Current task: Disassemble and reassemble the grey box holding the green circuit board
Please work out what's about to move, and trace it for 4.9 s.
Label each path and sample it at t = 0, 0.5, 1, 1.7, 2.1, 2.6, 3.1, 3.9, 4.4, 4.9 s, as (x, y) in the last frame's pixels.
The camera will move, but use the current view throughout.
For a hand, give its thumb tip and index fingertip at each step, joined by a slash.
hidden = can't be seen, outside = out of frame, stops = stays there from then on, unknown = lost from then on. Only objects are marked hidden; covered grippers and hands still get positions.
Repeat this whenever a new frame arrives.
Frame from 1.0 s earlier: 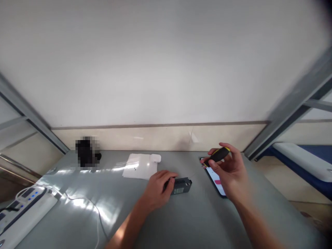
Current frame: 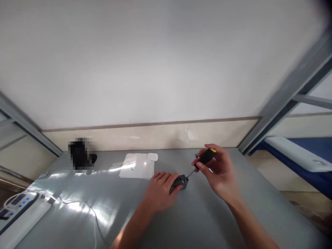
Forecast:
black and yellow screwdriver: (202, 160) (201, 160) (195, 164) (201, 164) (196, 162) (196, 169) (197, 168) (196, 171) (195, 168) (195, 166)
left hand: (180, 184)/(179, 177) (180, 184)/(180, 176) (181, 184)/(181, 176) (180, 183)/(185, 178) (174, 181)/(182, 180) (176, 183)/(183, 184) (178, 182)/(183, 184) (176, 181)/(182, 181) (173, 184)/(184, 178) (173, 186)/(184, 178)
right hand: (198, 161)/(205, 147) (196, 162)/(203, 148) (193, 167)/(191, 151) (204, 164)/(202, 155) (202, 162)/(198, 151) (198, 167)/(199, 161) (195, 166)/(198, 158) (197, 170)/(197, 165) (203, 168)/(195, 163) (202, 168)/(194, 158)

